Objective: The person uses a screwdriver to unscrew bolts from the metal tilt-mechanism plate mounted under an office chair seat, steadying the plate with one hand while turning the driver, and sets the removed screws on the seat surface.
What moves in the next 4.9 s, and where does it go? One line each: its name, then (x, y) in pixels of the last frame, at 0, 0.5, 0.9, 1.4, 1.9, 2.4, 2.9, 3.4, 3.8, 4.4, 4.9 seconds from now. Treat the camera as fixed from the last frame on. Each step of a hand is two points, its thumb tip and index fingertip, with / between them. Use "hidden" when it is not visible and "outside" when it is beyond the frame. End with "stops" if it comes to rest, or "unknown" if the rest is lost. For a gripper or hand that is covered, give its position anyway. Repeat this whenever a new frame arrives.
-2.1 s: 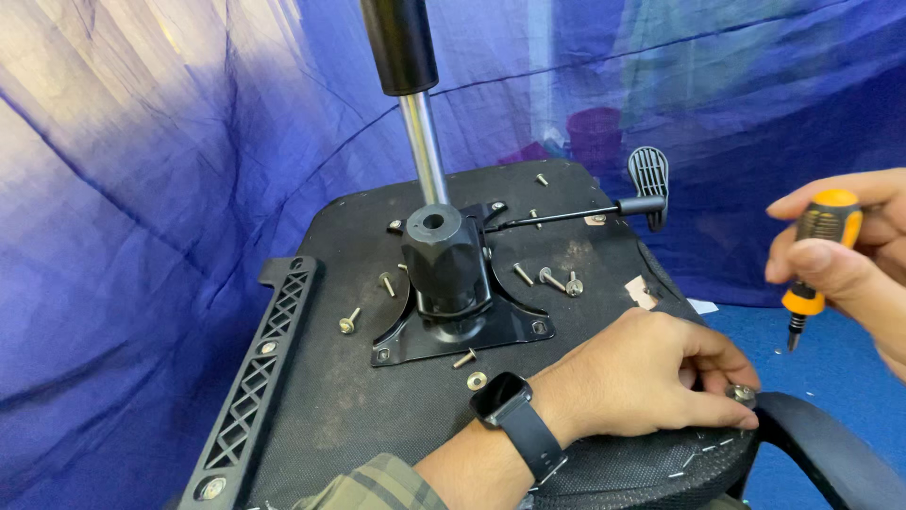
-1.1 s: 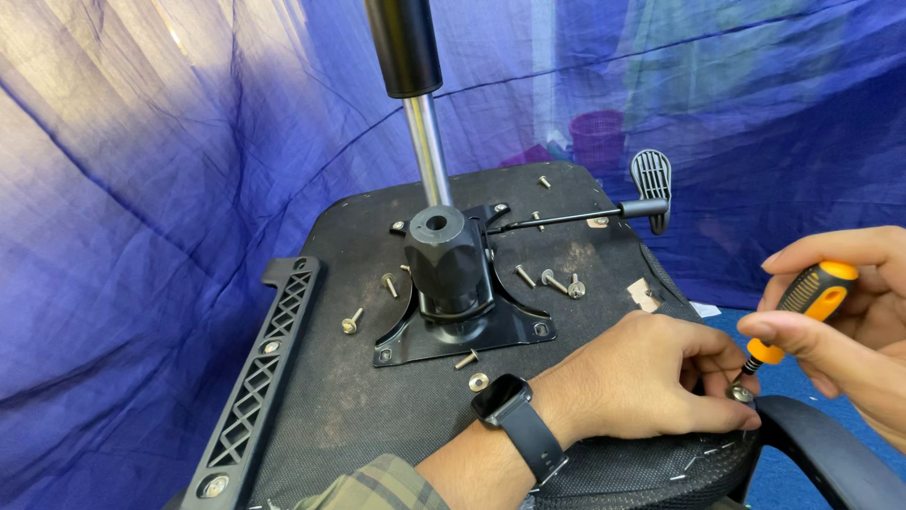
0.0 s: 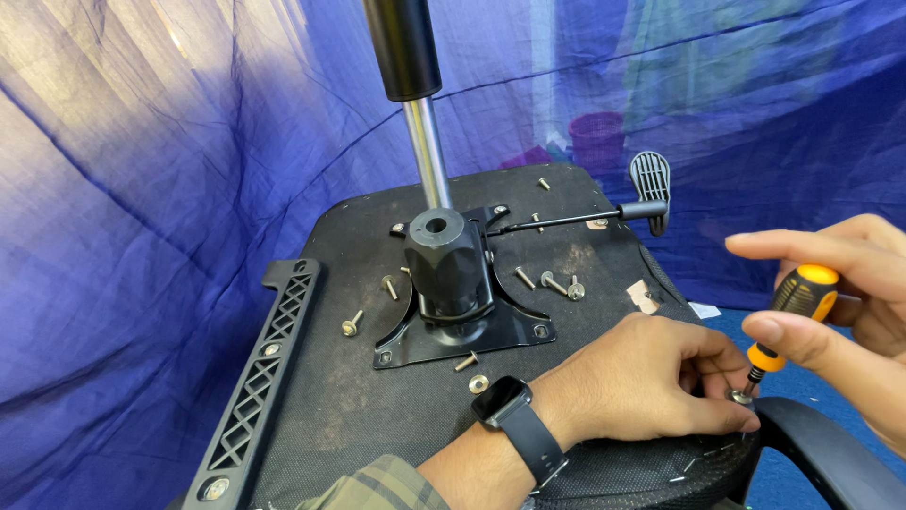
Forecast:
orange and black screwdriver: (786, 322) (774, 316) (772, 316) (767, 319) (768, 321) (764, 327) (767, 329) (760, 330) (762, 327) (782, 229) (731, 241)
silver bolt with washer: (740, 398) (741, 398) (742, 398) (743, 400) (743, 400) (742, 400) (743, 403) (746, 405) (753, 406) (654, 331) (590, 282)
left hand: (750, 431)/(727, 407) (755, 430)/(736, 402) (755, 430)/(731, 404) (757, 433)/(731, 410) (755, 433)/(729, 410) (759, 435)/(729, 410) (755, 437)/(732, 406) (754, 439)/(728, 409) (765, 440)/(746, 401) (712, 343)/(715, 334) (587, 298)/(591, 284)
right hand: (754, 320)/(752, 252) (813, 283)/(780, 252) (829, 270)/(786, 245) (821, 273)/(774, 248) (790, 287)/(755, 256) (787, 292)/(755, 269) (762, 303)/(763, 270) (753, 311)/(742, 267) (791, 300)/(744, 255) (810, 204)/(824, 130) (732, 219)/(768, 180)

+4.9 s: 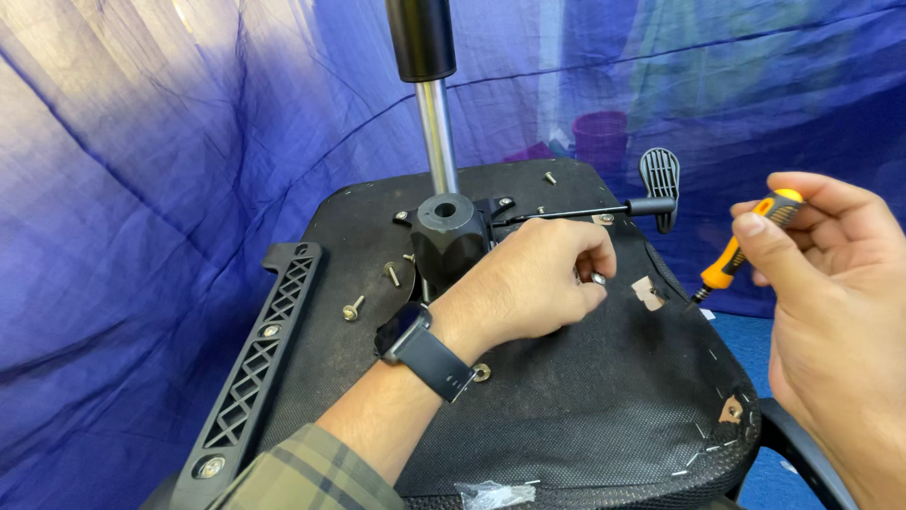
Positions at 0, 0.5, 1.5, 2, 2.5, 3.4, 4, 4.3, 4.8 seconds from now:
orange and black screwdriver: (743, 244) (764, 252) (605, 152) (617, 159) stops
left hand: (594, 295)/(599, 282) (577, 300)/(589, 302) (592, 257)/(584, 194) (589, 260)/(580, 199) (575, 261)/(579, 211) (584, 261)/(580, 207) stops
right hand: (747, 220)/(785, 183) (796, 216)/(816, 220) (590, 164)/(601, 134) (596, 167)/(623, 136) (600, 166)/(632, 141) (595, 161)/(621, 145) (612, 163)/(610, 161) (593, 161)/(621, 133) (614, 164)/(610, 153)

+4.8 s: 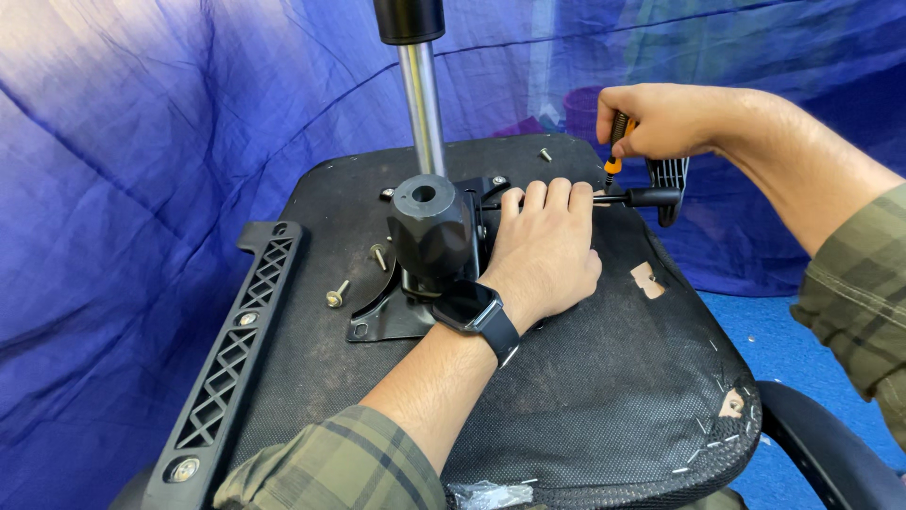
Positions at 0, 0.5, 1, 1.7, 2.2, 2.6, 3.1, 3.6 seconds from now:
right hand: (613, 152)/(608, 140) (611, 153)/(608, 142) (609, 152)/(615, 136) (612, 162)/(619, 128) (608, 137)/(635, 123) (606, 142)/(635, 131) (631, 152)/(597, 157) (596, 157)/(618, 111)

